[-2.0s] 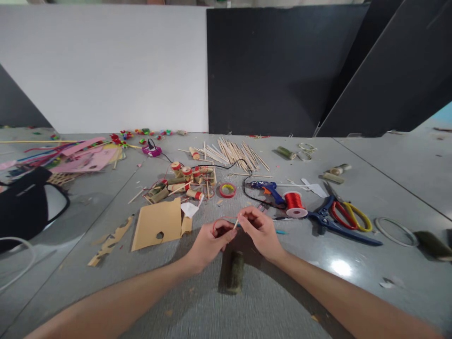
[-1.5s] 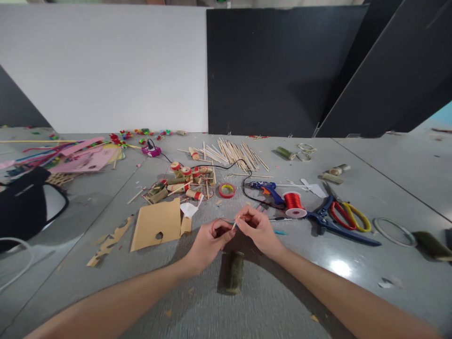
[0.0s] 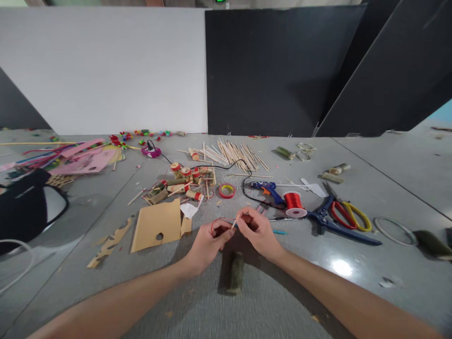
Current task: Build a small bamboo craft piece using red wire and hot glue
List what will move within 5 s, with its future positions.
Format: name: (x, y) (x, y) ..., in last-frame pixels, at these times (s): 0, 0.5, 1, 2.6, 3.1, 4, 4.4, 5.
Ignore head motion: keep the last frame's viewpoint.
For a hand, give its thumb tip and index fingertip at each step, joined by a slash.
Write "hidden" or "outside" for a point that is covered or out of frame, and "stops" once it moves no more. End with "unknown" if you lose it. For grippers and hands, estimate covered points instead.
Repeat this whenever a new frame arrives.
thin wooden stick with red wire: (234, 224) (223, 221) (222, 221) (225, 220) (228, 222) (232, 230) stops
red and yellow scissors: (344, 209) (344, 209) (344, 209) hidden (287, 223) (272, 234) stops
left hand: (235, 230)/(235, 234) (224, 218)/(226, 223) (224, 217)/(224, 222) (227, 223)/(227, 227) (228, 224)/(231, 227) (234, 231)/(235, 236) stops

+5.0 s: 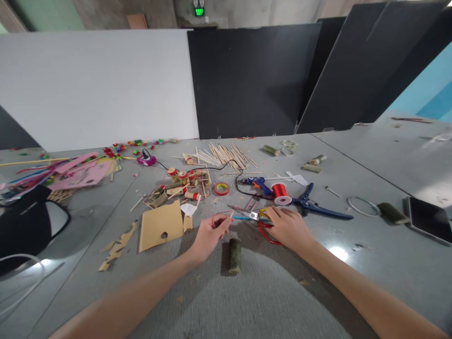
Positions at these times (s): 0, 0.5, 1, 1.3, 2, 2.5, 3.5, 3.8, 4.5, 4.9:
thin wooden stick with red wire: (230, 218) (231, 214) (231, 215) (227, 213) (226, 213) (221, 209) (220, 206) stops
red and yellow scissors: (261, 218) (285, 198) (325, 185) (317, 190) (320, 192) stops
blue hot glue gun: (258, 183) (258, 183) (258, 183) (258, 183) (255, 181) (257, 169) (248, 185) stops
left hand: (231, 219)/(232, 224) (231, 219)/(232, 222) (231, 220)/(231, 222) (228, 216)/(231, 219) (226, 215)/(228, 220) (223, 212)/(225, 211) (221, 209)/(222, 210) (218, 207)/(218, 216) (221, 209)/(219, 212) (221, 209)/(219, 216)
right hand: (265, 220)/(267, 217) (284, 199)/(293, 200) (317, 188)/(330, 185) (313, 191)/(324, 193) (252, 187)/(260, 186) (252, 177)/(257, 175) (240, 194)/(249, 198) stops

